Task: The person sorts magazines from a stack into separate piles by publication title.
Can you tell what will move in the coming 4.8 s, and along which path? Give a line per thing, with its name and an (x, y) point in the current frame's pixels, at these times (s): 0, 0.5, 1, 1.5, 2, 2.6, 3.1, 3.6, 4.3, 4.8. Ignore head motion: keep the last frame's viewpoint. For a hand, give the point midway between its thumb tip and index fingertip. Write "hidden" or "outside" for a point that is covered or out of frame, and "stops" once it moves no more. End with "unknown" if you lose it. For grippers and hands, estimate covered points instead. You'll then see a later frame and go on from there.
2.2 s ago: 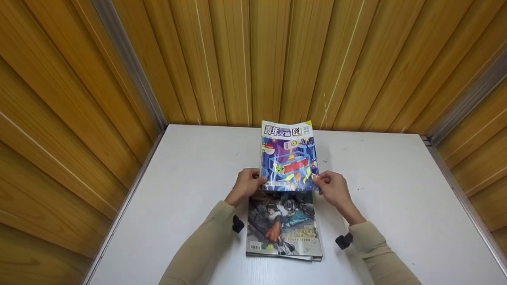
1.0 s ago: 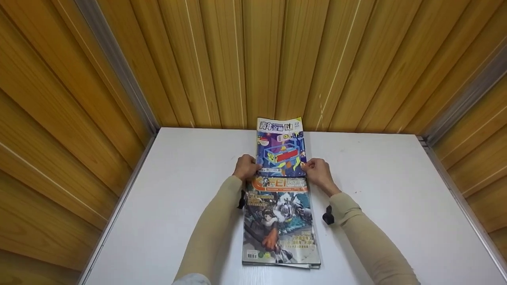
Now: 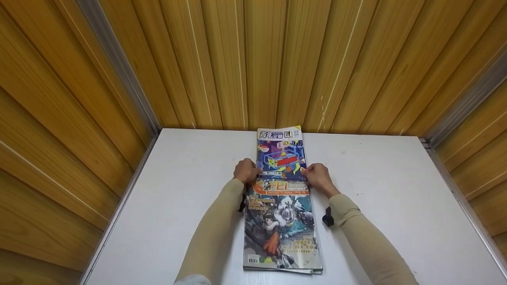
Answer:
left hand: (263, 172) (263, 172) (262, 174) (255, 171) (260, 184) (256, 223) (256, 241) (252, 245) (257, 247) (266, 256)
right hand: (308, 175) (308, 175) (310, 175) (317, 178) (324, 193) (325, 218) (325, 234) (321, 246) (324, 252) (328, 251)

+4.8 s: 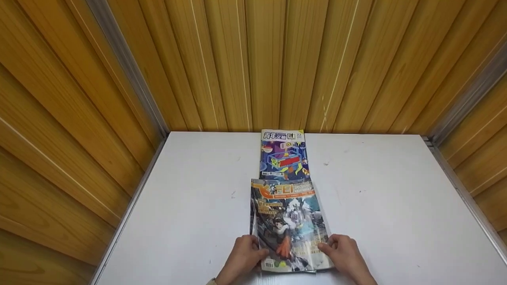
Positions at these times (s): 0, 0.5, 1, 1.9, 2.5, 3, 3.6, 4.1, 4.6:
orange-titled FEI magazine: (291, 224) (296, 222) (308, 213) (342, 183) (348, 169) stops
left hand: (269, 255) (275, 254) (285, 245) (317, 209) (327, 195) (329, 191) (328, 188) (327, 191) (316, 188)
right hand: (327, 250) (332, 247) (343, 241) (375, 211) (380, 192) (379, 190) (380, 192) (386, 194) (377, 195)

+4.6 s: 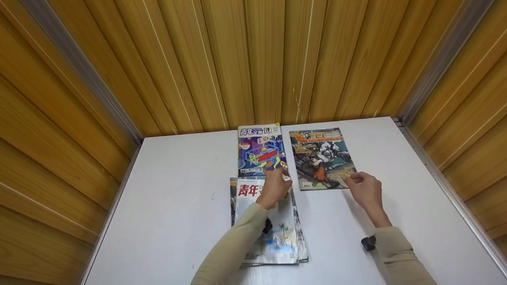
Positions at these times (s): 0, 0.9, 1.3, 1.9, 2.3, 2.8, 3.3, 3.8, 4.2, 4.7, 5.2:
white magazine with red title: (272, 223) (272, 223) (272, 223) (272, 223) (260, 221) (260, 220) (259, 222) stops
left hand: (294, 180) (247, 222) (240, 240) (243, 255) (248, 258) (243, 253) stops
right hand: (352, 180) (315, 217) (306, 230) (300, 246) (299, 249) (298, 251) stops

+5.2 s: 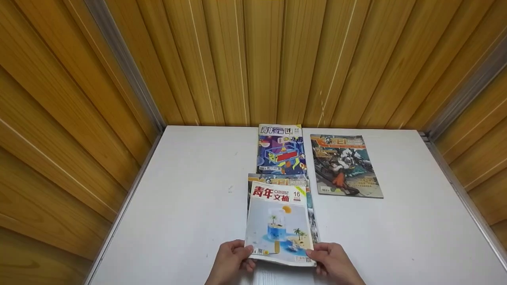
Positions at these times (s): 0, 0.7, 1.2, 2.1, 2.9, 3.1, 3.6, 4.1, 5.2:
white magazine with red title: (279, 222) (276, 212) (268, 199) (253, 183) (233, 166) (228, 161) (221, 155) stops
left hand: (257, 250) (254, 242) (247, 231) (233, 213) (217, 193) (212, 186) (207, 180) (204, 179) (202, 176)
right hand: (309, 254) (307, 243) (300, 229) (282, 209) (260, 188) (254, 180) (248, 173) (246, 170) (247, 168)

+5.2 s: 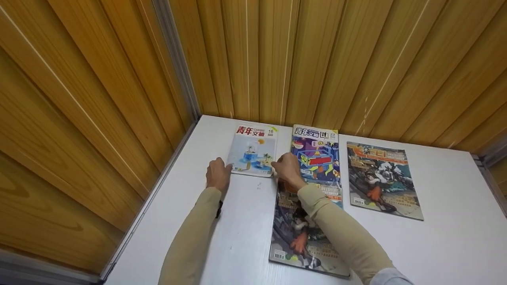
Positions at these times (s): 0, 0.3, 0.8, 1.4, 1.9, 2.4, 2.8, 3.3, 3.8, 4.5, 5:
orange-titled FEI magazine: (299, 229) (299, 229) (299, 229) (299, 229) (299, 229) (315, 225) (315, 224) (315, 224) (316, 225) (323, 224) (342, 217)
left hand: (232, 169) (241, 173) (259, 194) (277, 231) (281, 246) (285, 252) (291, 255) (279, 244) (281, 243) (292, 252) (304, 242)
right hand: (278, 168) (286, 171) (314, 194) (343, 229) (352, 256) (345, 262) (345, 262) (346, 263) (347, 262) (354, 264) (373, 258)

